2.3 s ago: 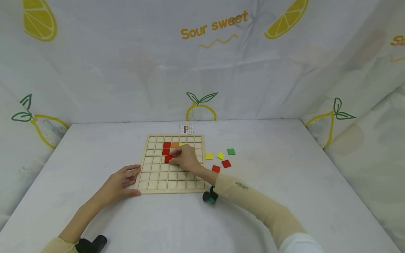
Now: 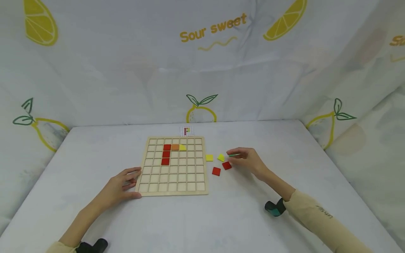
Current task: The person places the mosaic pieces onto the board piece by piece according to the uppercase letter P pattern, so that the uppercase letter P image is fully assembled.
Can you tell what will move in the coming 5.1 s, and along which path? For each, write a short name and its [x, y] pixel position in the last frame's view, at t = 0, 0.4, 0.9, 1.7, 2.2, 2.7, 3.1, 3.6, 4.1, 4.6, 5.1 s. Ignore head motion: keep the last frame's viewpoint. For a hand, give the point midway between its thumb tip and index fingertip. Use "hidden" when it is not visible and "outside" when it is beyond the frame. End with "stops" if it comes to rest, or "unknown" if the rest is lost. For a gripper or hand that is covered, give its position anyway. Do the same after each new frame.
red square tile: [227, 165] [227, 165] [227, 167] [226, 171] [217, 170] [204, 170] [191, 171] [181, 170] [172, 169] [168, 169] [166, 169]
right hand: [233, 157] [234, 164] [234, 167] [234, 171] [224, 171] [212, 172] [198, 173] [186, 171] [177, 170] [173, 169] [173, 170]

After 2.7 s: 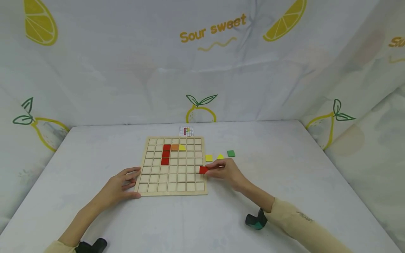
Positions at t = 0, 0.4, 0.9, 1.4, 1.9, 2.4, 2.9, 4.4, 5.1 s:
red square tile: [204, 170] [191, 171] [180, 170] [171, 169] [168, 169] [166, 169] stops
right hand: [211, 172] [198, 173] [185, 171] [177, 170] [173, 169] [173, 170] [171, 171] [224, 172] [224, 172]

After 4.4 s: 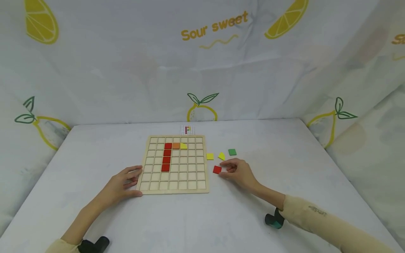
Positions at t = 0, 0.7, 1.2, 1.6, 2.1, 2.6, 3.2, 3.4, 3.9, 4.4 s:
red square tile: [217, 169] [217, 169] [221, 167] [220, 169] [212, 171] [201, 172] [186, 173] [181, 175] [172, 176] [168, 176]
right hand: [225, 171] [225, 170] [228, 168] [227, 170] [219, 172] [208, 173] [192, 174] [187, 175] [177, 177] [174, 177]

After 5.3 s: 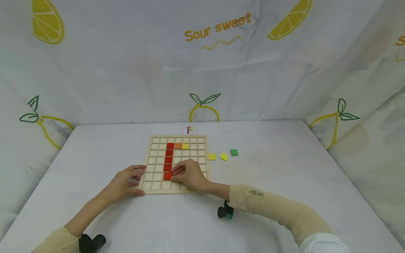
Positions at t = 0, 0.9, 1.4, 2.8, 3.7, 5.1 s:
green square tile: [234, 153] [234, 153] [234, 153] [235, 149] [220, 156] [182, 159]
right hand: [175, 177] [198, 166] [236, 146] [242, 150] [228, 158] [187, 160]

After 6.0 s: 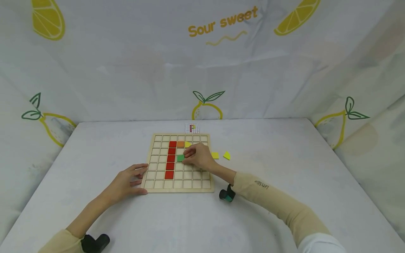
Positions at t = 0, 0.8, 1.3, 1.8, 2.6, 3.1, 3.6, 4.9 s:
yellow quarter-circle tile: [227, 155] [227, 155] [227, 155] [227, 155] [227, 156] [229, 153] [226, 154] [194, 158]
right hand: [187, 160] [200, 153] [228, 150] [237, 152] [232, 157] [235, 155] [232, 156] [199, 161]

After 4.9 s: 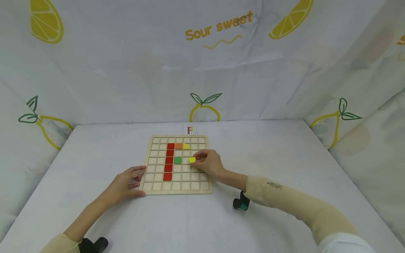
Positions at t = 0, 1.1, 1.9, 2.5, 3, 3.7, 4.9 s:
right hand: [197, 163] [191, 161] [192, 160] [209, 151] [227, 153] [219, 157] [223, 151]

